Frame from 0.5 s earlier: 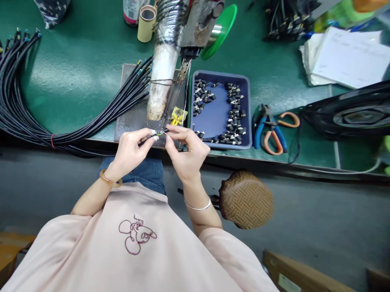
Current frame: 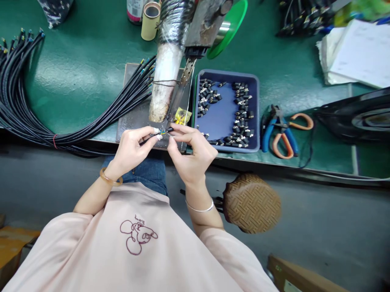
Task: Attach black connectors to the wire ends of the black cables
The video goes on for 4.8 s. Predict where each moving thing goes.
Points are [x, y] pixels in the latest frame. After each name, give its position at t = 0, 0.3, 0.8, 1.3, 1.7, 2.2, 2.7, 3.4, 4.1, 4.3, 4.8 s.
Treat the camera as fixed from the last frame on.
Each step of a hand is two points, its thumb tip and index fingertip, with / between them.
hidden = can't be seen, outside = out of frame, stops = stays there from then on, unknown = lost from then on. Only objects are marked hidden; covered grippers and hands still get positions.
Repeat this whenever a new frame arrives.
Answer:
black cable with black connector: [152, 135] [152, 138] [154, 149] [149, 157] [149, 156] [149, 153] [149, 153] [152, 149] [153, 135] [153, 134] [156, 145]
left hand: [160, 137]/[159, 140] [159, 140]/[157, 143] [162, 153]/[163, 153] [159, 160]/[158, 160] [160, 160]/[158, 162] [156, 157]/[154, 160] [159, 156]/[156, 159] [161, 149]/[157, 154] [161, 136]/[158, 142] [162, 135]/[159, 141] [162, 145]/[158, 153]
right hand: [171, 138]/[168, 143] [169, 142]/[167, 147] [173, 140]/[178, 145] [182, 151]/[181, 150] [166, 152]/[158, 154] [168, 152]/[158, 149] [167, 159]/[160, 155] [169, 147]/[168, 150] [170, 139]/[169, 145] [170, 139]/[170, 145] [176, 140]/[178, 143]

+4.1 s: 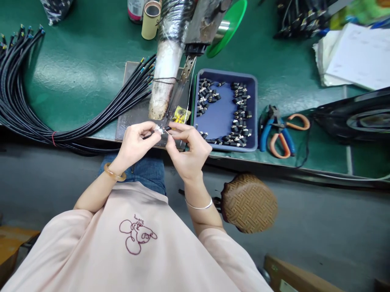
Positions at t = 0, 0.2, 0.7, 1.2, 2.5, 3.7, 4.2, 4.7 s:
black cable with black connector: [152, 133] [152, 132] [155, 143] [150, 147] [153, 132] [153, 134] [153, 134] [155, 142]
left hand: [161, 134]/[157, 140] [161, 133]/[158, 140] [161, 143]/[157, 151] [159, 147]/[155, 152] [162, 132]/[163, 135] [161, 134]/[157, 142] [163, 132]/[156, 143] [164, 143]/[158, 148]
right hand: [169, 137]/[168, 143] [169, 137]/[169, 143] [175, 138]/[177, 141] [166, 144]/[168, 148] [168, 133]/[168, 138] [166, 136]/[166, 140] [168, 138]/[166, 144] [196, 139]/[196, 142]

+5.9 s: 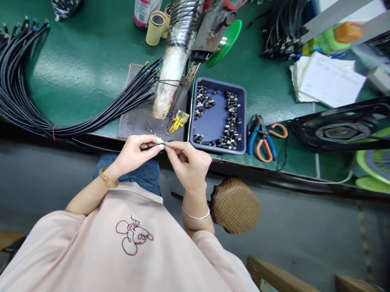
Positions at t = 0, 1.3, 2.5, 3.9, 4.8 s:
black cable with black connector: [152, 147] [152, 142] [155, 130] [154, 132] [154, 136]
left hand: [164, 148]/[164, 149] [164, 143]/[159, 146] [167, 131]/[160, 140] [166, 134]/[159, 142] [164, 137]/[160, 143]
right hand: [165, 147]/[163, 147] [164, 149]/[164, 152] [172, 135]/[174, 140] [170, 136]/[169, 140] [169, 138]/[169, 142]

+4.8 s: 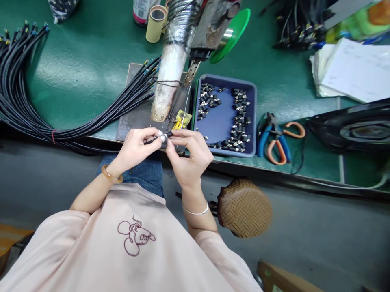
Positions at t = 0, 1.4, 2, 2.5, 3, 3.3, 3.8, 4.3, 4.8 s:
black cable with colored wire ends: hidden hidden hidden [125, 93] [116, 62] [152, 188] [127, 136] [146, 143] [151, 145]
small black connector: hidden hidden hidden hidden hidden hidden [205, 114] [179, 140] [167, 145]
left hand: [163, 140]/[160, 146] [164, 140]/[158, 147] [134, 128]/[134, 132] [120, 114]/[122, 113] [111, 107]/[109, 110] [148, 200]/[153, 193] [140, 135]/[138, 133] [162, 145]/[157, 141] [160, 145]/[161, 148]
right hand: [169, 141]/[169, 145] [171, 141]/[169, 146] [200, 140]/[201, 144] [189, 141]/[188, 144] unknown

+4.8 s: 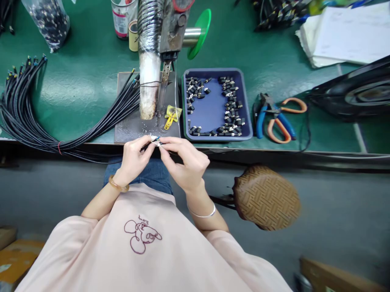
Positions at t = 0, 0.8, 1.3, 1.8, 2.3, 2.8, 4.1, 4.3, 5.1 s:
black cable with colored wire ends: [147, 144] [146, 144] [145, 142] [147, 137] [147, 132] [147, 133] [145, 147] stops
small black connector: [160, 141] [165, 140] [161, 137] [161, 133] [162, 128] [161, 130] [159, 148] stops
left hand: [155, 143]/[157, 145] [155, 142]/[155, 145] [156, 141]/[151, 146] [158, 136]/[153, 144] [158, 131]/[156, 137] [156, 134]/[154, 139] [161, 147]/[152, 152] [160, 147]/[152, 149] [158, 146]/[152, 150]
right hand: [163, 147]/[160, 150] [168, 146]/[167, 147] [165, 141]/[167, 144] [162, 139]/[164, 143] [163, 134]/[162, 138] [163, 138]/[161, 142] [160, 146]/[158, 148] [160, 147]/[158, 149] [167, 141]/[165, 144]

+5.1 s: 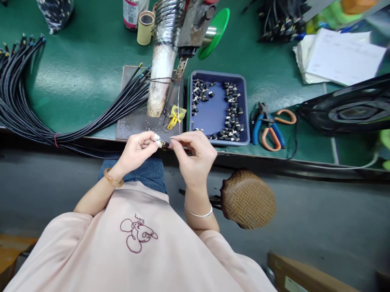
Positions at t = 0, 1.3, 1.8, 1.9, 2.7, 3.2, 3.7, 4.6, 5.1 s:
black cable with colored wire ends: [151, 144] [149, 142] [151, 138] [151, 136] [152, 133] [152, 138] [150, 137] [152, 128] [150, 131]
small black connector: [166, 145] [164, 139] [166, 132] [166, 131] [166, 126] [168, 131] [163, 134] [167, 124] [165, 129]
left hand: [163, 144]/[155, 148] [162, 143]/[157, 146] [159, 137]/[154, 144] [159, 135]/[154, 142] [159, 130]/[155, 138] [161, 136]/[157, 142] [159, 137]/[155, 144] [160, 128]/[157, 136] [159, 130]/[154, 140]
right hand: [172, 140]/[170, 142] [164, 141]/[168, 143] [165, 137]/[164, 141] [165, 137]/[164, 140] [166, 132]/[164, 136] [168, 135]/[166, 138] [166, 137]/[165, 144] [166, 129]/[165, 134] [166, 134]/[165, 140]

